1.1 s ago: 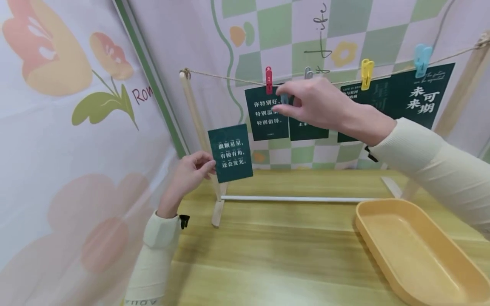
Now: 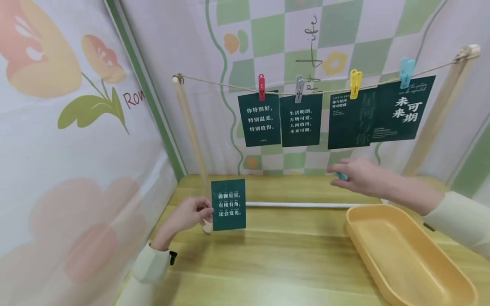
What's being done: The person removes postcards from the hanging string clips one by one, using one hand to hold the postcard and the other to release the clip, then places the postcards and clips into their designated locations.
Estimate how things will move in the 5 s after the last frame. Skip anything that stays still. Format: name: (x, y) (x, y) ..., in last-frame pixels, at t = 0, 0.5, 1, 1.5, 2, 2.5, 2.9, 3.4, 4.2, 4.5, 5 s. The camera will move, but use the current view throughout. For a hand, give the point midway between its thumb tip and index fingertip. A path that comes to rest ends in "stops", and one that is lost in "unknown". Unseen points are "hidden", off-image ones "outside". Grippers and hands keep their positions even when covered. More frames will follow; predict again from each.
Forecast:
dark green postcard reading 做颗星星: (228, 205) (228, 220) (228, 233) (227, 246) (225, 253) (223, 257) stops
light blue clothespin: (341, 176) (360, 201) hidden hidden hidden hidden (368, 233) (372, 233) stops
left hand: (223, 212) (222, 226) (222, 236) (223, 245) (221, 251) (220, 256) (218, 259) (219, 254) (230, 213) (230, 190) (233, 166)
right hand: (338, 180) (359, 202) (370, 219) (379, 230) (381, 232) (378, 233) (380, 233) (374, 222) (344, 161) (331, 134) (307, 88)

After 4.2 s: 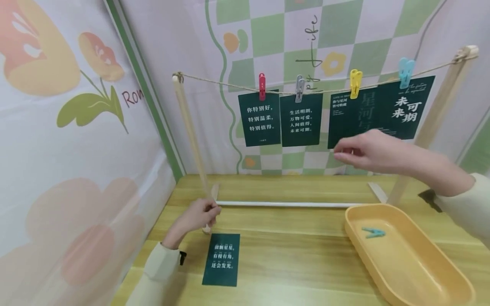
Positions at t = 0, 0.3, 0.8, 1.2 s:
left hand: (229, 213) (229, 190) (233, 166) (237, 149)
right hand: (345, 160) (332, 134) (308, 87) (291, 74)

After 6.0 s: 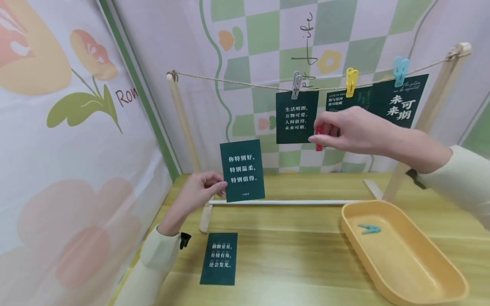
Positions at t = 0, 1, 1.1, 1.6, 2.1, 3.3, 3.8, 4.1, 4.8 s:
dark green postcard reading 你特别好: (243, 171) (242, 209) (246, 215) (241, 234) (232, 244) (223, 253) (224, 261) stops
red clothespin: (318, 138) (357, 185) (360, 190) (369, 212) (374, 235) (369, 239) (375, 239) stops
left hand: (237, 186) (228, 222) (227, 227) (222, 244) (214, 257) (212, 264) (212, 266) (210, 254) (225, 205)
right hand: (325, 142) (360, 196) (364, 201) (375, 225) (384, 245) (381, 242) (384, 235) (377, 216) (342, 151)

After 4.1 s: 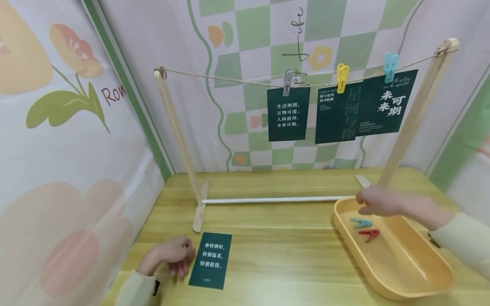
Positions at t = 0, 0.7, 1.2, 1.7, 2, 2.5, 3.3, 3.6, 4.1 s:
left hand: (204, 254) (217, 205) (234, 187) (249, 165) (258, 153) (271, 141) (280, 127) stops
right hand: (369, 211) (334, 148) (326, 97) (313, 78) (303, 67) (298, 64) (296, 69) stops

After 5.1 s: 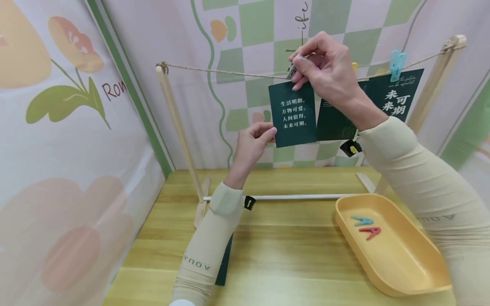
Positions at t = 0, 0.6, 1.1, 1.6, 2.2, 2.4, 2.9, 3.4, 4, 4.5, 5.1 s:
dark green postcard reading 生活明朗: (293, 114) (287, 125) (277, 136) (263, 150) (249, 165) (245, 172) (234, 191) (225, 215) (216, 242) (214, 253) (212, 258)
grey clothespin: (293, 70) (304, 82) (314, 115) (329, 139) (348, 166) (351, 178) (357, 201) (369, 224) (376, 239) stops
left hand: (287, 129) (282, 141) (272, 155) (257, 166) (243, 179) (239, 186) (229, 205) (217, 224) (207, 249) (207, 260) (207, 262)
right hand: (304, 60) (313, 86) (322, 120) (337, 144) (354, 170) (357, 182) (363, 208) (376, 231) (382, 242) stops

